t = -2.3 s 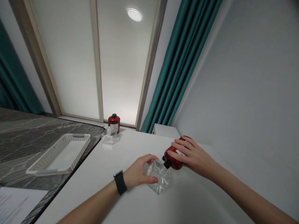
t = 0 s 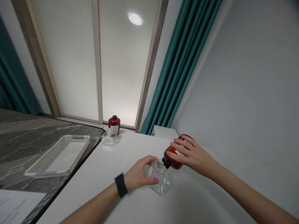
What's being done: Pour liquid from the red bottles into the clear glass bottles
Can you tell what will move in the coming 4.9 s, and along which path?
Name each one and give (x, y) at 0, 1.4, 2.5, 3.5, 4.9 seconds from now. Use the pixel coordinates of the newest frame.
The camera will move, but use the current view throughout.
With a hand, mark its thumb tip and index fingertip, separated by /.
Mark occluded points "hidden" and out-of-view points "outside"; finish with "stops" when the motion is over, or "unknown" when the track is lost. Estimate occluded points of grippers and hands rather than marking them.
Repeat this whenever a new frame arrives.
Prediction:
clear square glass bottle: (159, 177) (160, 175) (160, 175) (161, 175) (156, 164)
left hand: (160, 183)/(159, 162) (160, 184)/(159, 160) (159, 183)/(159, 160) (160, 182)/(159, 159) (154, 172)/(153, 154)
right hand: (177, 153)/(168, 154) (178, 152)/(168, 152) (178, 151)/(168, 152) (178, 151)/(168, 152) (171, 167)/(175, 144)

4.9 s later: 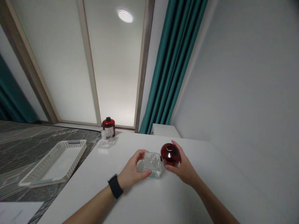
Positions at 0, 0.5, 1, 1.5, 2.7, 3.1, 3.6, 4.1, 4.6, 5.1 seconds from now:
red bottle: (170, 155) (166, 163) (162, 167) (159, 153) (152, 142) stops
clear square glass bottle: (152, 164) (150, 162) (147, 161) (140, 154) (145, 157) (147, 157) (152, 154) (147, 162) stops
left hand: (150, 172)/(148, 154) (148, 169)/(146, 152) (146, 166)/(144, 150) (139, 158)/(136, 144) (143, 162)/(141, 147) (143, 162)/(143, 144) (144, 164)/(142, 141) (142, 172)/(145, 155) (139, 176)/(142, 158) (137, 166)/(140, 154)
right hand: (167, 165)/(171, 142) (161, 168)/(166, 152) (160, 172)/(164, 155) (160, 157)/(165, 143) (158, 156)/(159, 144) (148, 164)/(156, 144) (155, 159)/(161, 140) (150, 172)/(155, 149) (149, 174)/(152, 150) (153, 172)/(154, 149)

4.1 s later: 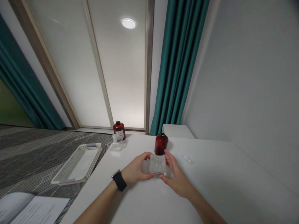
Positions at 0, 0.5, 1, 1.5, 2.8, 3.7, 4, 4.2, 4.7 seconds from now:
white pump dispenser top: (187, 159) (187, 159) (187, 159) (187, 159) hidden (188, 159) (190, 159) (195, 159) (192, 157)
left hand: (153, 176)/(154, 157) (151, 179)/(152, 161) (148, 169)/(150, 157) (153, 177)/(154, 157) (153, 174)/(156, 158) stops
right hand: (161, 175)/(165, 151) (161, 178)/(162, 153) (165, 176)/(165, 152) (165, 170)/(165, 151) (182, 162)/(179, 156) (188, 162)/(188, 157) (189, 161)/(190, 157) (193, 159)/(194, 157) (195, 159)/(196, 159)

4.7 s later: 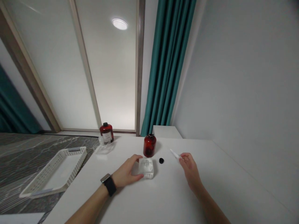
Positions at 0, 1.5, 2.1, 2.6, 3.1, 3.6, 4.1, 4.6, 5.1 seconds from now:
white pump dispenser top: (177, 156) (153, 150) (148, 155) (147, 162) stops
right hand: (180, 157)/(181, 158) (155, 153)/(154, 149) (151, 160)/(145, 153) (148, 166)/(147, 154) (147, 166)/(148, 153) (148, 167)/(151, 152) stops

